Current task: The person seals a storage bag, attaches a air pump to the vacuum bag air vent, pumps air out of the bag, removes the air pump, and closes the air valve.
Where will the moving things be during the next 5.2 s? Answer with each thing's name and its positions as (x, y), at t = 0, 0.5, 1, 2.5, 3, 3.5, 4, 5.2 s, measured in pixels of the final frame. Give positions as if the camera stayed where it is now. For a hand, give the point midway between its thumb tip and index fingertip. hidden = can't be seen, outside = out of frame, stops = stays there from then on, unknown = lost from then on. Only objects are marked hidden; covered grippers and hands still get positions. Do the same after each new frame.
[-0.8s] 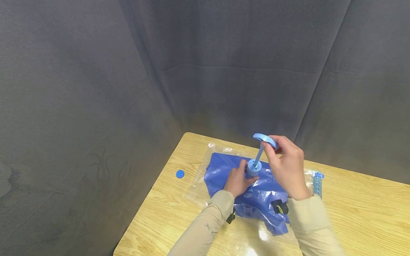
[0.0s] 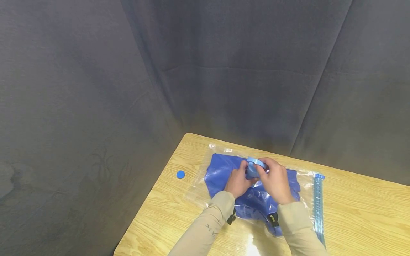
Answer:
right hand: (255, 161) (255, 162) (255, 162) (262, 137) (261, 137) (260, 138) (255, 154) (254, 161)

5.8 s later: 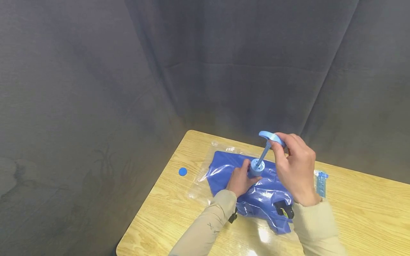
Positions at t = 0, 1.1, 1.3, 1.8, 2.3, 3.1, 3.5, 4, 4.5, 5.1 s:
right hand: (269, 139) (268, 137) (267, 138) (262, 147) (257, 161) (257, 159) (266, 141) (266, 139) (266, 139) (261, 144)

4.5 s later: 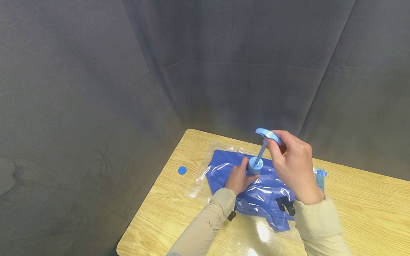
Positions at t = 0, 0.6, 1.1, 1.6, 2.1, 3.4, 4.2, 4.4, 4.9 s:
right hand: (266, 138) (261, 142) (257, 157) (256, 158) (258, 154) (265, 137) (257, 157) stops

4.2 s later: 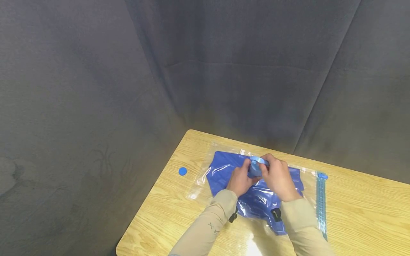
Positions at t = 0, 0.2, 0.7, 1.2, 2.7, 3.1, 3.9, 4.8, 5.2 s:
right hand: (259, 159) (258, 159) (258, 159) (266, 146) (264, 140) (264, 137) (259, 157) stops

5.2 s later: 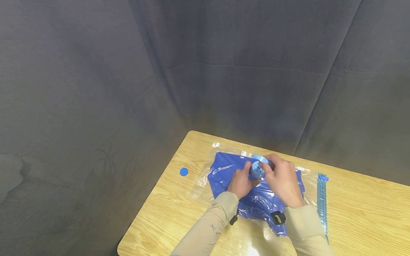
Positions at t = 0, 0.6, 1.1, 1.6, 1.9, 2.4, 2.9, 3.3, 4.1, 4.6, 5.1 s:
right hand: (260, 159) (262, 151) (264, 150) (265, 148) (265, 147) (259, 157) (258, 162) (255, 162) stops

